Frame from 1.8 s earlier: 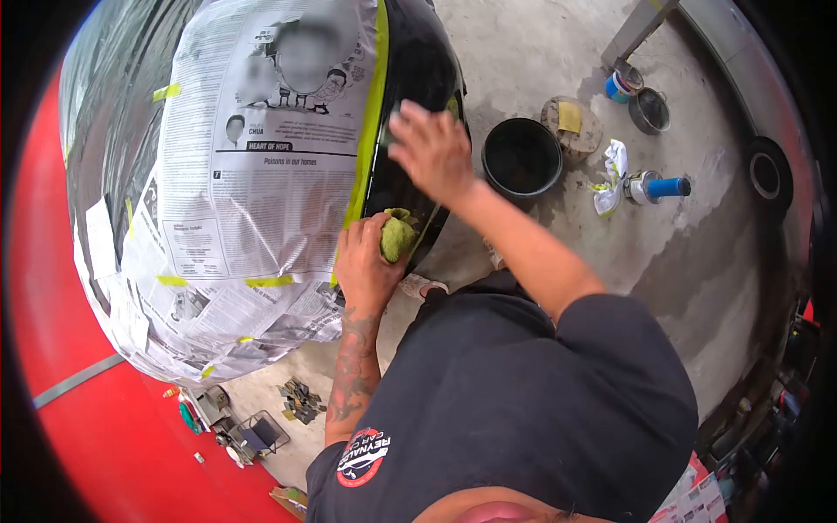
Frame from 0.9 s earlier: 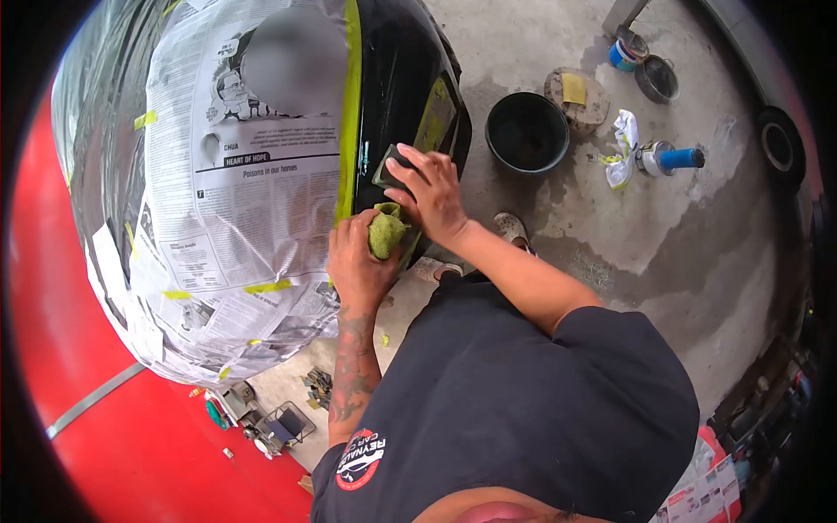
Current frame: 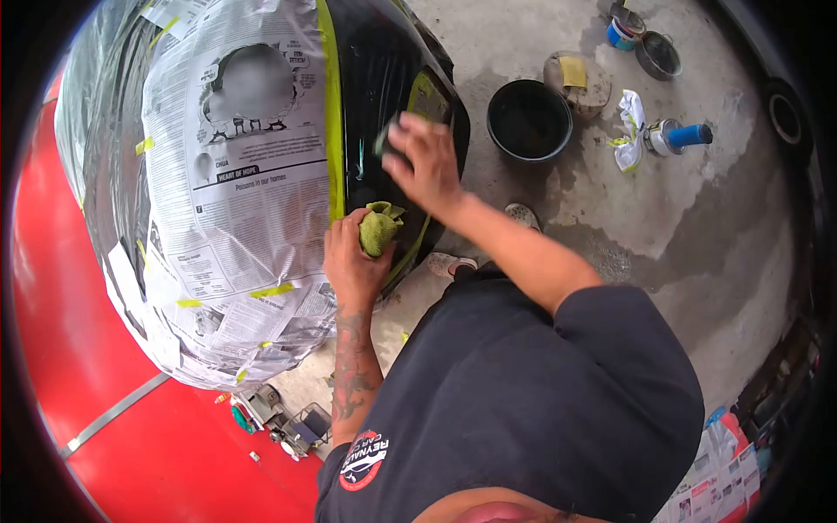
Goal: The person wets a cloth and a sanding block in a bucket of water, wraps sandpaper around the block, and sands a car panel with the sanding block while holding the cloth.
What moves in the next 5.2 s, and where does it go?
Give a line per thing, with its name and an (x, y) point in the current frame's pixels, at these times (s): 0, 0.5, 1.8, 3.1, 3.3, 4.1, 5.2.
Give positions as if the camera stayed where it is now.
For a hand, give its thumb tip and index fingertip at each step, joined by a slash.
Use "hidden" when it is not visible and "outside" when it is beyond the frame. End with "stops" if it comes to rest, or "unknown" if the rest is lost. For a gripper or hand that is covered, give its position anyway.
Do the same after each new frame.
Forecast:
dark sanding block wrapped in sandpaper: (387, 139) (391, 179) (415, 83) (376, 102) (367, 113) (354, 150) (363, 103)
right hand: (389, 159)/(394, 133) (393, 191)/(396, 164) (408, 89)/(421, 69) (378, 130)/(380, 103) (372, 136)/(369, 108) (365, 162)/(351, 139) (369, 123)/(368, 96)

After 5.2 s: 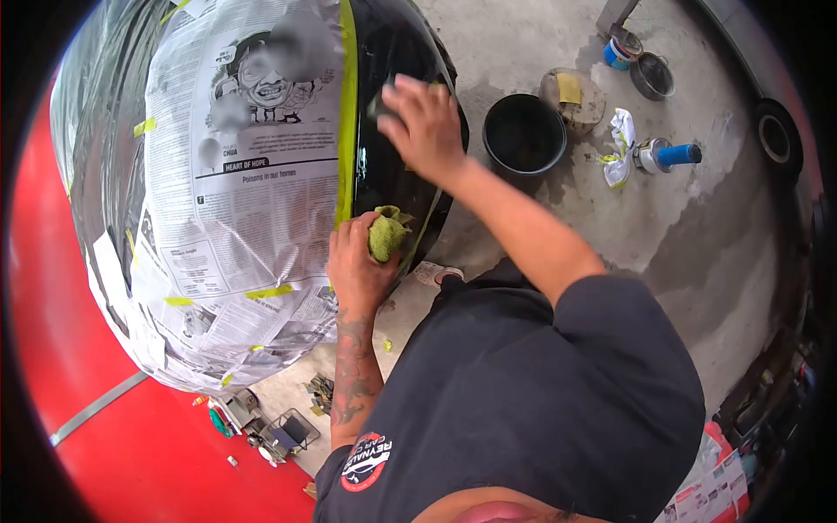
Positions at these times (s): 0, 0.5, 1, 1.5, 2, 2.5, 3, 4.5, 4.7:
dark sanding block wrapped in sandpaper: (379, 105) (397, 102) (417, 102) (423, 100) (439, 61) (408, 117) (387, 112) (395, 137) (403, 106)
right hand: (383, 126)/(386, 98) (398, 122)/(406, 95) (412, 125)/(424, 101) (413, 127)/(425, 104) (429, 73)/(442, 61) (403, 136)/(417, 112) (388, 138)/(392, 108) (396, 151)/(404, 122) (399, 125)/(409, 97)

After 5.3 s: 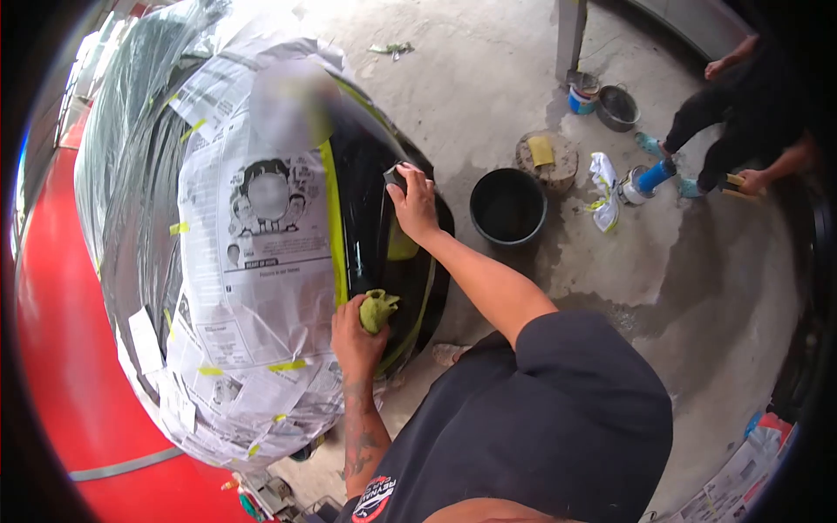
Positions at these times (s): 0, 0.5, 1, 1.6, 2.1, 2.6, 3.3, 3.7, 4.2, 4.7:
dark sanding block wrapped in sandpaper: (395, 177) (395, 177) (377, 185) (356, 183) (352, 180) (348, 183) (362, 258) (352, 212) (350, 215) (350, 202)
right hand: (388, 196)/(398, 175) (387, 194)/(398, 174) (374, 205)/(380, 182) (357, 206)/(358, 184) (354, 203)/(355, 183) (350, 204)/(348, 182) (365, 267)/(360, 244) (353, 227)/(353, 203) (353, 230)/(351, 207) (353, 218)/(351, 196)

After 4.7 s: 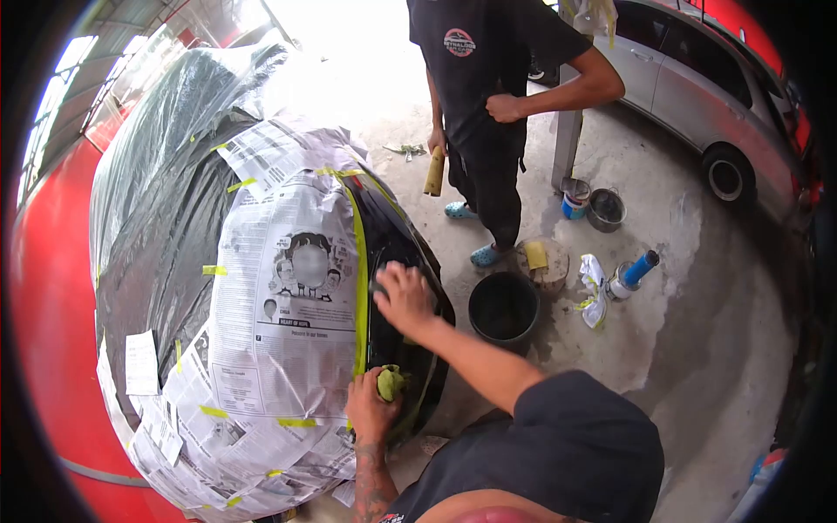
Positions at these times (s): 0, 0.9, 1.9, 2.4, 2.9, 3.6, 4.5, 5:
yellow-green cloth: (390, 383) (391, 383) (391, 383) (393, 381) (391, 382) (358, 374) (345, 368) (341, 377)
dark sanding block wrapped in sandpaper: (378, 285) (394, 276) (403, 267) (407, 278) (419, 266) (392, 364) (377, 388) (377, 379)
left hand: (396, 394)/(381, 371) (396, 393)/(382, 372) (396, 392)/(382, 369) (395, 392)/(384, 371) (396, 391)/(384, 371) (370, 379)/(352, 361) (356, 373)/(337, 357) (353, 382)/(332, 367)
right hand: (379, 300)/(381, 280) (390, 293)/(395, 272) (398, 281)/(405, 263) (400, 293)/(411, 275) (408, 280)/(420, 265) (392, 375)/(387, 354) (384, 400)/(372, 384) (383, 390)/(372, 374)

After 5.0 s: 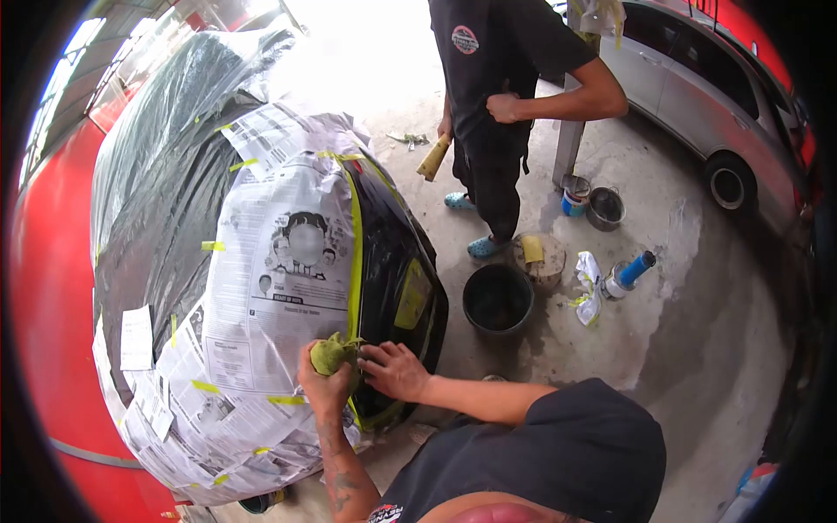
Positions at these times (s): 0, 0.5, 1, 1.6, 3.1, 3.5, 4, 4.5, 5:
yellow-green cloth: (331, 354) (316, 345) (327, 372) (334, 430) (353, 452) (356, 456) (348, 457) (348, 450) (338, 447)
dark sanding block wrapped in sandpaper: (366, 360) (369, 367) (369, 387) (369, 334) (369, 377) (371, 392) (366, 378) (370, 372) (374, 384)
left hand: (342, 360)/(322, 345) (330, 354)/(312, 333) (335, 382)/(322, 358) (342, 439)/(333, 418) (362, 463)/(350, 441) (364, 466)/(353, 443) (356, 466)/(344, 444) (356, 461)/(344, 440) (348, 457)/(335, 436)
right hand: (372, 371)/(362, 354) (372, 376)/(363, 360) (368, 395)/(361, 378) (368, 346)/(371, 327) (366, 390)/(368, 374) (365, 404)/(370, 387) (366, 385)/(366, 367) (366, 383)/(369, 365) (368, 391)/(376, 372)

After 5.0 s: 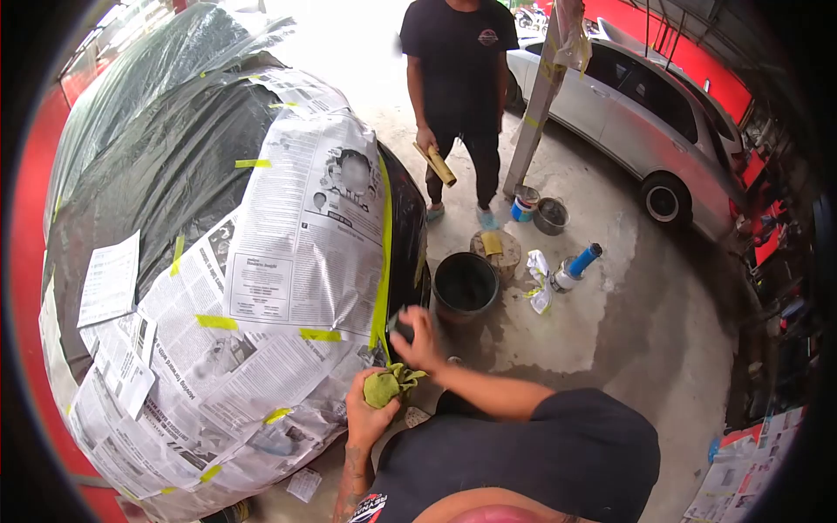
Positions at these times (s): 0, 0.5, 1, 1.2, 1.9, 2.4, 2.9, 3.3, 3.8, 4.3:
yellow-green cloth: (386, 386) (385, 385) (385, 387) (387, 389) (386, 411) (364, 501) outside outside outside outside
dark sanding block wrapped in sandpaper: (400, 327) (401, 347) (402, 339) (413, 285) (406, 354) (343, 483) outside outside outside outside
left hand: (397, 396)/(382, 372) (394, 396)/(381, 372) (395, 399)/(382, 374) (396, 401)/(382, 375) (402, 421)/(383, 397) (351, 496)/(338, 486) outside outside outside outside
right hand: (392, 336)/(404, 313) (394, 351)/(404, 330) (396, 345)/(403, 322) (406, 300)/(416, 281) (402, 364)/(402, 342) (339, 487)/(322, 476) outside outside (150, 487)/(155, 487) (152, 470)/(157, 471)

